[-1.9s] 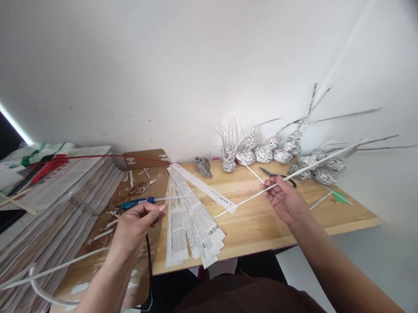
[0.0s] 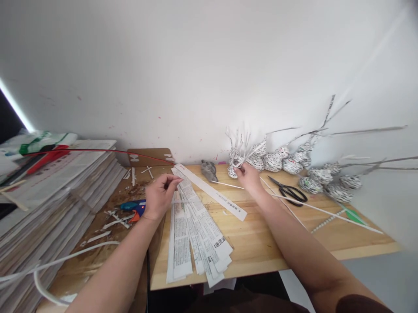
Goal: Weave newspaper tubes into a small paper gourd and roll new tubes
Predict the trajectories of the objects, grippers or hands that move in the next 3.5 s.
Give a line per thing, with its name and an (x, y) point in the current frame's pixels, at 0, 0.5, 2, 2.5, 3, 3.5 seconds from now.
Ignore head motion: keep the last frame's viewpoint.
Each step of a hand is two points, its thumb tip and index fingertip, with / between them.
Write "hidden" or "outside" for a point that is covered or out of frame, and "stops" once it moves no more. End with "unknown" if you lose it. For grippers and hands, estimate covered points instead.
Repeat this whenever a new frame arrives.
unfinished woven paper gourd with upright spokes: (234, 168) (199, 194) (191, 201) stops
left hand: (178, 180)/(178, 180) (197, 197)/(188, 165) (197, 193)/(193, 183) (201, 200)/(193, 186) (201, 201)/(194, 188) (202, 201)/(196, 188)
right hand: (235, 168)/(235, 169) (202, 192)/(200, 191) (200, 184)/(204, 188) (204, 190)/(199, 184) (207, 191)/(203, 191) (201, 192)/(200, 191)

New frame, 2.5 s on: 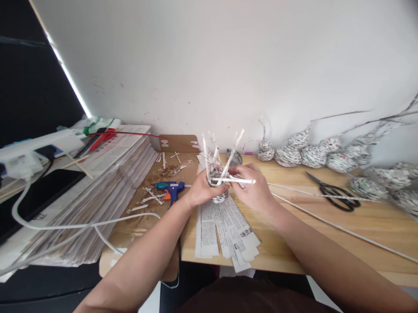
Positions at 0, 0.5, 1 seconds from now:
right hand: (233, 179)/(229, 172) (237, 181)/(233, 180) (231, 181)/(230, 179)

